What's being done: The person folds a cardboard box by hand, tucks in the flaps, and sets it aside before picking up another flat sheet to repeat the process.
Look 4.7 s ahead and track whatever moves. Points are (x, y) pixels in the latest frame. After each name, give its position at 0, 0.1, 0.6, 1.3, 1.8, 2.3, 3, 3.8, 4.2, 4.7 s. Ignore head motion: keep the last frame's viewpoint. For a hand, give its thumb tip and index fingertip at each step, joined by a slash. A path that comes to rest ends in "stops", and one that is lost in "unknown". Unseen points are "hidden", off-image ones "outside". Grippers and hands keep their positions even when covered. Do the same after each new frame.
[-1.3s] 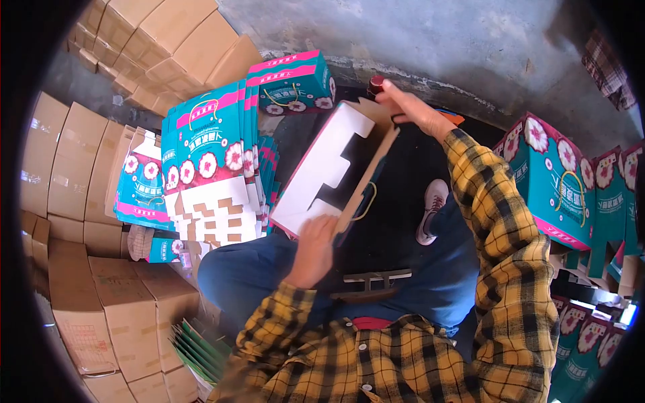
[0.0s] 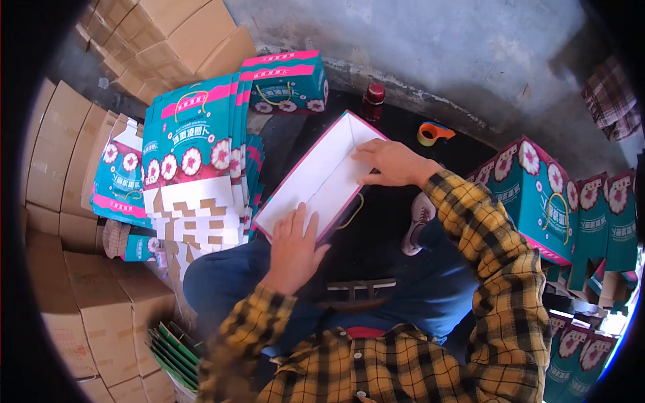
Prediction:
teal and pink cardboard gift box: (321, 179) (321, 175) (325, 165) (340, 162) (347, 158) (345, 159) (315, 164) (345, 231) (352, 202) (348, 186)
left hand: (325, 243)/(315, 211) (321, 246)/(317, 210) (319, 243)/(324, 206) (335, 217)/(342, 185) (345, 200)/(349, 173) (343, 201)/(348, 173) (295, 229)/(291, 195) (272, 234)/(288, 239) (278, 215)/(288, 217) (249, 211)/(261, 201)
right hand: (365, 174)/(359, 154) (372, 141)/(370, 125) (399, 110)/(407, 102) (393, 136)/(399, 130) (423, 137)/(427, 134) (406, 125)/(414, 116) (344, 104)/(346, 112) (383, 162)/(388, 173) (399, 130)/(390, 148) (421, 130)/(418, 135)

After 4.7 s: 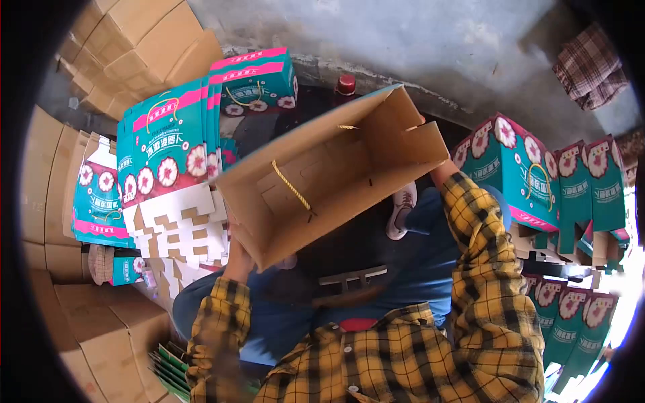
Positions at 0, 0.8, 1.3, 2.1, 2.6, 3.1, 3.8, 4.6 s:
teal and pink cardboard gift box: (331, 176) (327, 186) (325, 186) (332, 188) (326, 192) (327, 192) (326, 191) (327, 186)
left hand: (233, 214)/(244, 203) (281, 203)/(275, 201) (289, 214)/(280, 208) (277, 214)/(270, 207) (286, 215)/(258, 203) (295, 220)/(260, 206) (295, 220)/(261, 205) (266, 204)/(278, 211)
right hand: (398, 115)/(394, 120) (347, 154)/(364, 151) (355, 115)/(366, 126) (356, 175)/(339, 148) (353, 174)/(335, 146) (352, 173)/(334, 145) (366, 149)/(382, 146) (370, 174)/(372, 135)

